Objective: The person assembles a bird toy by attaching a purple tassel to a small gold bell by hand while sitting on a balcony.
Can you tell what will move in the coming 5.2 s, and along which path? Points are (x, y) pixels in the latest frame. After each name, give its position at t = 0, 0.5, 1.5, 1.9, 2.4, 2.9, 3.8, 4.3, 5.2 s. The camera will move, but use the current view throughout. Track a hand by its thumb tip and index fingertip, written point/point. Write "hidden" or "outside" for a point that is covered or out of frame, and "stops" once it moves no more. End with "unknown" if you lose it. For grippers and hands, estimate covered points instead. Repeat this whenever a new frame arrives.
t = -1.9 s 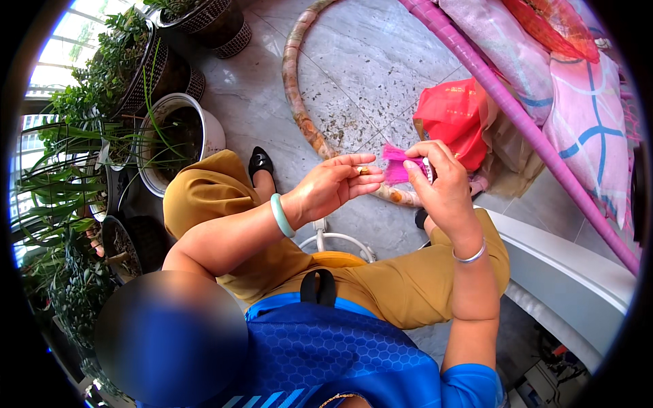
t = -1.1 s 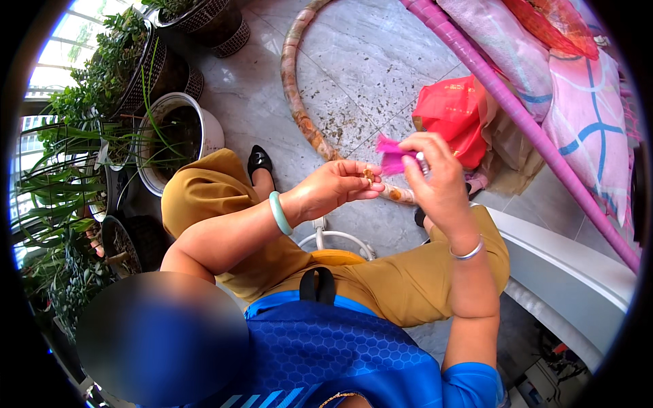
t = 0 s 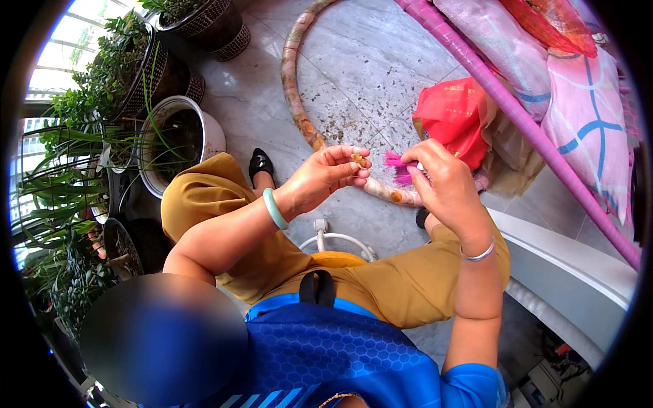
magenta bristle tassel brush: (400, 167) (394, 166) (391, 168) (392, 150) (399, 191) (378, 197) hidden hidden (404, 182)
small golden-brown piece: (360, 160) (359, 164) (353, 154) (361, 158) (370, 152) hidden hidden hidden hidden
left hand: (356, 164)/(368, 155) (356, 161)/(368, 154) (347, 149)/(358, 144) (352, 149)/(361, 153) (363, 142)/(361, 157) unknown
right hand: (417, 171)/(411, 161) (409, 171)/(404, 160) (406, 172)/(401, 165) (404, 155)/(403, 144) (408, 186)/(407, 182) (387, 192)/(389, 187) (354, 212)/(352, 206) (355, 209)/(353, 205) (413, 179)/(415, 175)

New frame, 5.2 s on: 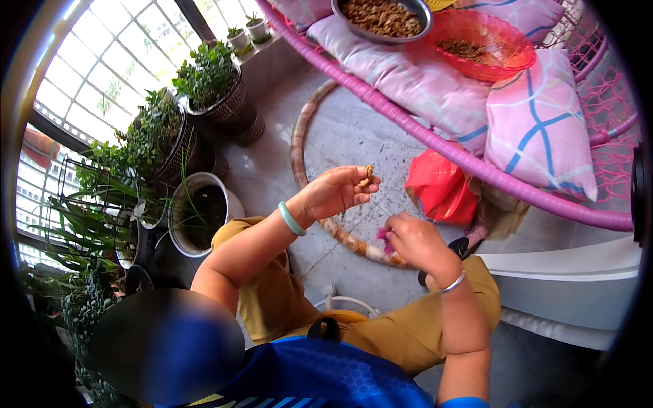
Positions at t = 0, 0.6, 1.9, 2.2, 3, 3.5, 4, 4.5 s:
magenta bristle tassel brush: (385, 238) (355, 208) (369, 209) (372, 202) (357, 201) (368, 184) (355, 207) (359, 202)
small golden-brown piece: (368, 170) (349, 198) (344, 204) (345, 205) (345, 206) stops
left hand: (359, 171)/(372, 173) (346, 197)/(348, 199) (338, 203)/(348, 200) (338, 205)/(346, 204) (339, 205)/(341, 206) (343, 212)/(344, 212) stops
right hand: (391, 235)/(393, 231) (368, 208)/(367, 199) (375, 205)/(376, 198) (380, 200)/(379, 191) (375, 217)/(364, 196) (382, 205)/(374, 182) (371, 219)/(365, 200) (373, 215)/(366, 198)

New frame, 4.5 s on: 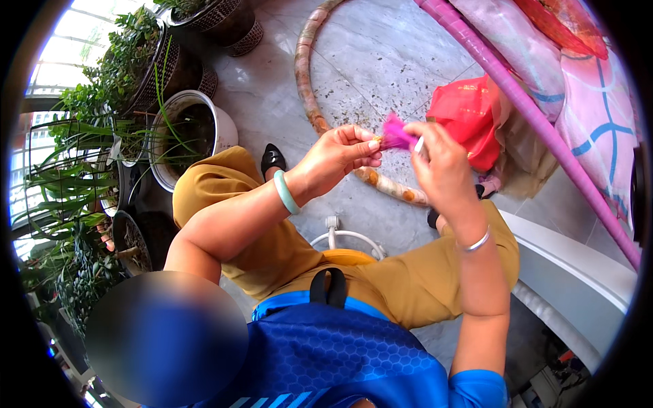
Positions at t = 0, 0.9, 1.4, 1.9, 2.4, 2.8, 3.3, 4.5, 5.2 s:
magenta bristle tassel brush: (399, 135) (392, 138) (390, 140) (418, 133) (417, 132) (414, 131) (415, 143) (375, 179) (375, 187)
small golden-brown piece: (377, 141) (383, 146) (380, 148) (380, 144) (384, 152) (384, 153) (377, 144) stops
left hand: (371, 139)/(376, 140) (379, 148)/(389, 137) (378, 149)/(389, 139) (373, 143)/(384, 133) (376, 152)/(387, 138) (378, 156)/(387, 141) (369, 142)/(380, 132) (374, 148)/(378, 139) (374, 150)/(378, 144)
right hand: (414, 153)/(411, 131) (395, 160)/(399, 147) (395, 163)/(395, 149) (434, 141)/(435, 116) (429, 140)/(428, 120) (426, 139)/(427, 121) (428, 145)/(425, 131) (379, 149)/(383, 153) (380, 154)/(383, 157)

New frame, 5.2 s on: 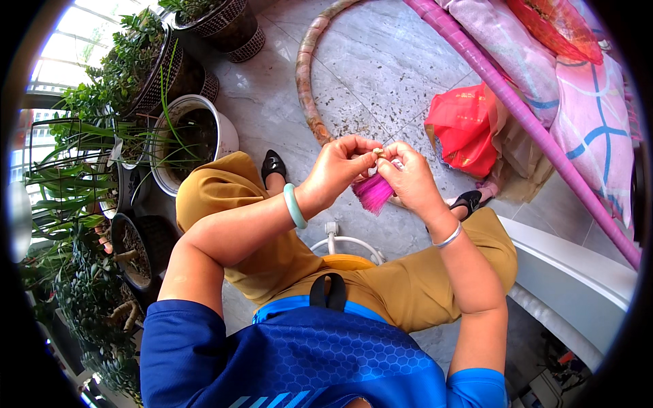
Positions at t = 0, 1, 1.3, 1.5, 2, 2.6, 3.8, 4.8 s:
magenta bristle tassel brush: (374, 191) (379, 170) (375, 162) (368, 159) (366, 167) (378, 174) (426, 130) (425, 131)
small golden-brown piece: (379, 152) (386, 139) hidden hidden hidden hidden hidden hidden
left hand: (374, 155)/(378, 150) (383, 143)/(386, 139) (378, 131)/(382, 129) (366, 125)/(371, 123) (361, 129)/(368, 122) (373, 142)/(379, 135) (374, 127)/(386, 126) (396, 116)/(402, 115)
right hand: (379, 159)/(383, 162) (384, 145)/(391, 144) (380, 137)/(387, 134) (370, 134)/(379, 130) (365, 140)/(374, 130) (379, 154)/(387, 144) (427, 129)/(430, 120) (426, 122)/(424, 117)

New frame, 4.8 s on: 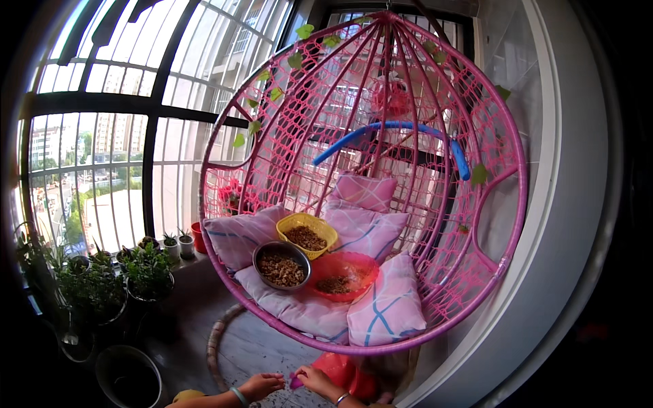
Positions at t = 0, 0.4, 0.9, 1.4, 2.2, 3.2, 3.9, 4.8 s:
magenta bristle tassel brush: (297, 380) (292, 379) (292, 375) (288, 391) (305, 381) (295, 403) (298, 397) (287, 380)
small golden-brown piece: hidden hidden hidden hidden (285, 386) (283, 385) (272, 379) (276, 387)
left hand: (279, 380)/(284, 378) (268, 377)/(273, 379) (276, 376)/(282, 378) (275, 290)/(278, 296) (285, 387)/(290, 379) (282, 384)/(281, 376) (274, 379)/(277, 376) (277, 387)/(275, 380)
right hand: (295, 375)/(294, 374) (294, 377)/(294, 374) (297, 374)/(296, 370) (293, 391)/(291, 387) (309, 380)/(308, 375) (287, 388)/(288, 384) (294, 375)/(295, 379) (296, 378)/(292, 373)

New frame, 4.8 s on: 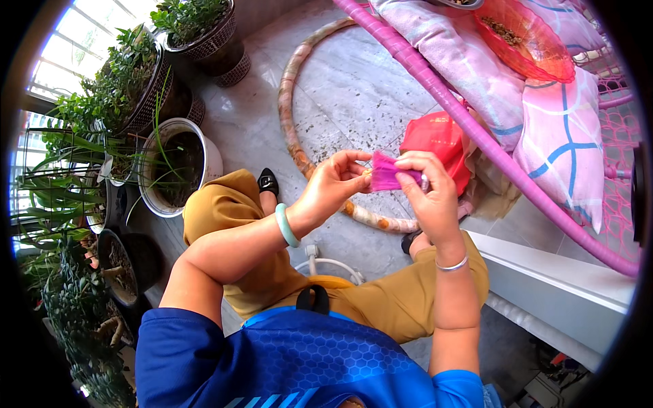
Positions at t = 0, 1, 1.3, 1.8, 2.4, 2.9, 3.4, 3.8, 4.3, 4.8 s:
magenta bristle tassel brush: (392, 172) (394, 163) (382, 169) (382, 167) (387, 165) (398, 166) (387, 183) (378, 198) (386, 179) (386, 184)
left hand: (369, 177)/(370, 158) (363, 170)/(374, 167) (363, 171)/(374, 171) (358, 171)/(374, 169) (355, 172)/(371, 168) (352, 171)/(368, 166) (354, 174)/(369, 168) (357, 181)/(368, 175) (356, 176)/(370, 175) (359, 180)/(374, 178)
right hand: (407, 173)/(406, 163) (400, 166)/(405, 154) (391, 173)/(393, 161) (394, 176)/(395, 161) (398, 177)/(394, 166) (413, 172)/(408, 162) (397, 182)/(398, 173) (385, 195)/(386, 187) (393, 183)/(393, 170) (394, 188)/(399, 172)

